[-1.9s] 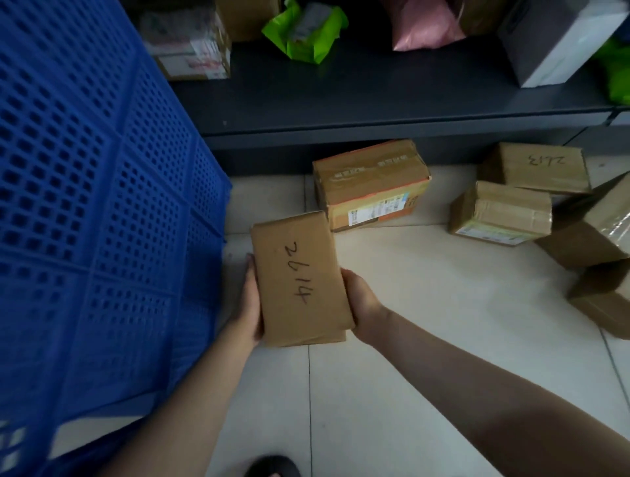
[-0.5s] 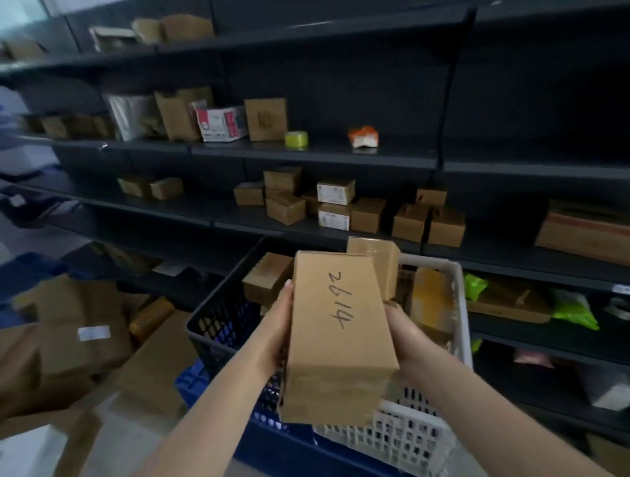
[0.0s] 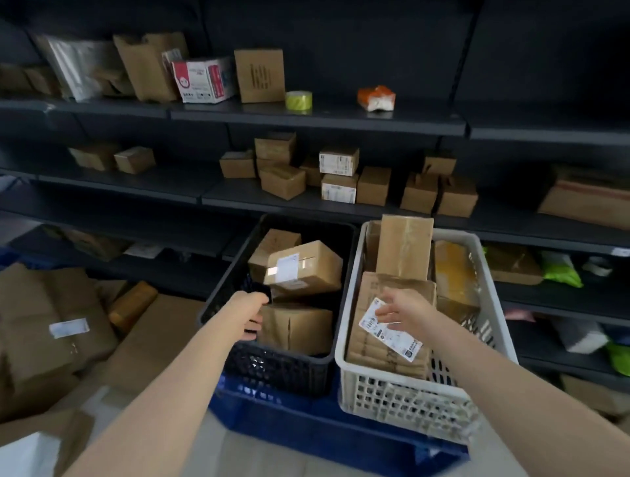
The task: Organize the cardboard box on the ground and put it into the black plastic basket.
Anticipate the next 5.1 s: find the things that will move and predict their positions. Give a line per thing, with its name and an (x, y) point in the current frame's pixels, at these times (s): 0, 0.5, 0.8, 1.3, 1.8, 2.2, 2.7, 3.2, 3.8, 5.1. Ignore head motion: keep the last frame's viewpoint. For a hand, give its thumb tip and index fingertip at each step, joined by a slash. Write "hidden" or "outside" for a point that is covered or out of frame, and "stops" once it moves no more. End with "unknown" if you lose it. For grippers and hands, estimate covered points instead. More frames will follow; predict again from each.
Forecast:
cardboard box with orange print: (494, 380) (494, 380) (494, 380) (494, 380) (494, 380) (498, 379) (496, 404) (502, 402) (526, 434) outside
small box with yellowish tape and label: (569, 415) (569, 415) (569, 415) (569, 415) (569, 415) (563, 411) (560, 453) (563, 461) (529, 408) outside
left hand: (269, 302)/(259, 308) (454, 323)/(455, 329) outside/(621, 339) outside/(626, 317) (557, 353)/(532, 349) (494, 394)/(489, 359) (494, 402)/(486, 395) (501, 398)/(489, 379) (505, 391)/(512, 399) outside
right hand: (383, 288)/(378, 301) (524, 348)/(522, 349) outside outside outside (563, 423)/(562, 392) (572, 427)/(570, 423) (546, 444)/(569, 431) (537, 407)/(535, 392) outside

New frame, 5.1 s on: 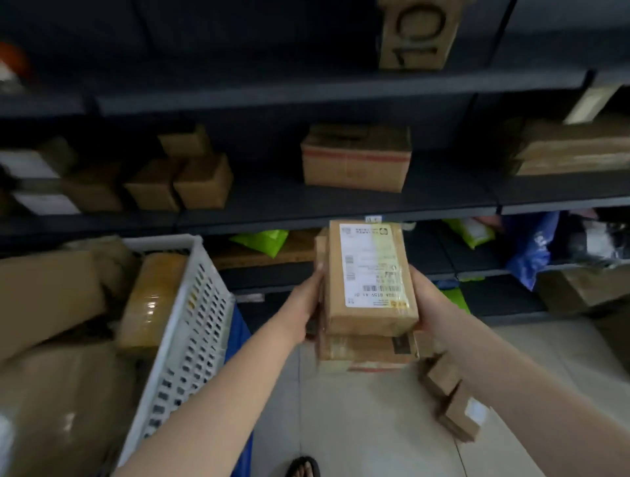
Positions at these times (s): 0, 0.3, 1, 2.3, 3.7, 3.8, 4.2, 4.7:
cardboard box with orange print: (364, 349) (303, 455) outside outside hidden hidden hidden hidden
small box with yellowish tape and label: (369, 277) (305, 318) outside (3, 316) hidden hidden hidden hidden
labelled cardboard box marked 0236: hidden hidden hidden hidden outside outside outside (442, 473)
left hand: (331, 254)/(342, 279) (229, 312)/(263, 319) outside (125, 379)/(148, 345) (447, 462)/(442, 459) (459, 467)/(450, 462) (438, 469)/(430, 465) (431, 472)/(427, 476)
right hand: (392, 258)/(370, 276) (340, 277)/(310, 318) (31, 330)/(56, 351) (193, 404)/(210, 399) outside outside outside outside

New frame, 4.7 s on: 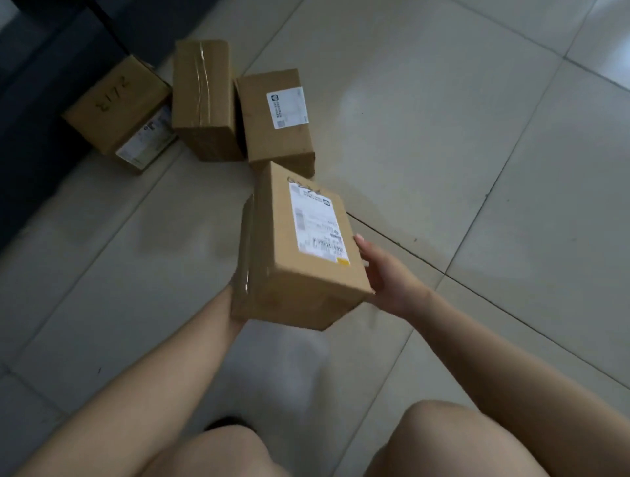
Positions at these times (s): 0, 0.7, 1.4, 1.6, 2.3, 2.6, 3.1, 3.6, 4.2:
labelled cardboard box marked 0236: (300, 248) (323, 169) (298, 240) (302, 244) (326, 267) (335, 265) (299, 295) stops
cardboard box marked 2617: (277, 120) (277, 120) (277, 120) (277, 120) (271, 105) (271, 102) (287, 111) (341, 254) (346, 255)
left hand: (288, 264)/(283, 278) (301, 225)/(263, 173) (270, 205)/(274, 215) (256, 222)/(259, 226) (315, 138)/(243, 119) (329, 120)/(250, 100) (242, 134)/(271, 126) (298, 259)/(286, 249) (238, 121)/(165, 102)
right hand: (346, 253)/(340, 256) (345, 212)/(363, 178) (320, 216)/(342, 210) (329, 206)/(349, 210) (352, 262)/(387, 240) (358, 262)/(396, 239) (398, 228)/(388, 238) (364, 223)/(362, 217) (393, 240)/(386, 243)

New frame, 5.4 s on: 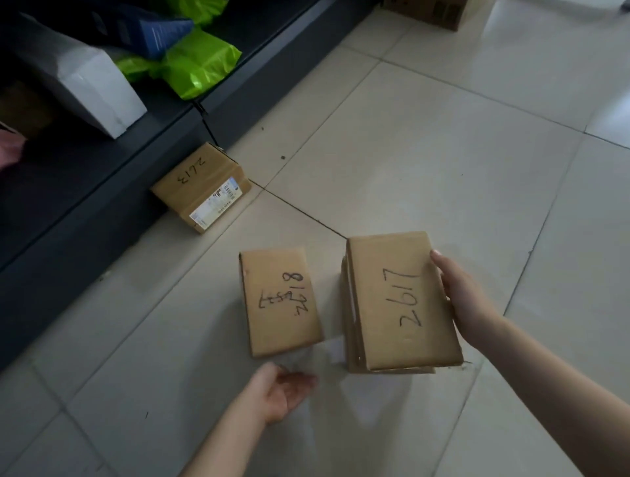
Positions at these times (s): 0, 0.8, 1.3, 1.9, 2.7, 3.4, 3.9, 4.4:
labelled cardboard box marked 0236: (354, 344) (480, 277) hidden hidden hidden hidden hidden hidden
cardboard box marked 2617: (402, 300) outside hidden hidden hidden hidden hidden hidden

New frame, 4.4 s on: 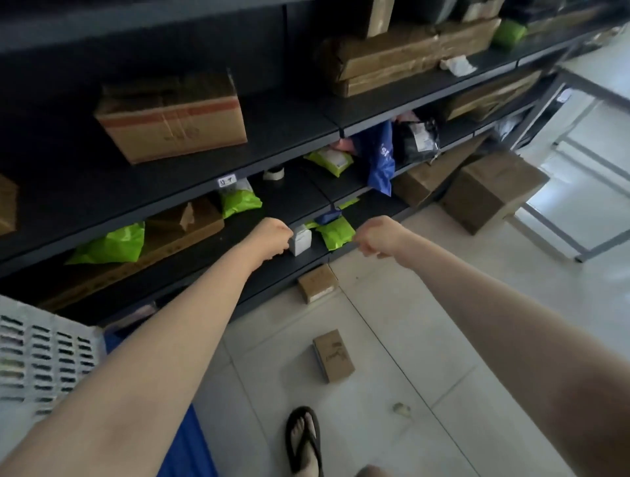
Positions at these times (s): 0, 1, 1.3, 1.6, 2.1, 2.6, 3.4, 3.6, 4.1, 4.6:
cardboard box marked 2618: (333, 356) (334, 355) (328, 288) (340, 285) (355, 323) (359, 324) (346, 329) (345, 310) (330, 295) (323, 296)
cardboard box marked 2613: (317, 283) (317, 283) (317, 283) (317, 283) (318, 286) (319, 310) (319, 304) (319, 304) (319, 304) (325, 318)
left hand: (288, 235)/(294, 240) (329, 346)/(324, 352) (322, 296)/(325, 299) (308, 302)/(310, 305) (313, 291)/(306, 291) (322, 338)/(318, 336) (352, 327)/(349, 314) (343, 315)/(348, 303) (308, 286)/(304, 283) (308, 293)/(317, 302)
right hand: (363, 240)/(360, 245) (333, 343)/(338, 345) (321, 285)/(321, 278) (334, 260)/(334, 262) (333, 284)/(334, 281) (367, 331)/(356, 305) (354, 320)/(351, 318) (355, 308)/(350, 304) (344, 302)/(343, 303) (333, 293)/(326, 298)

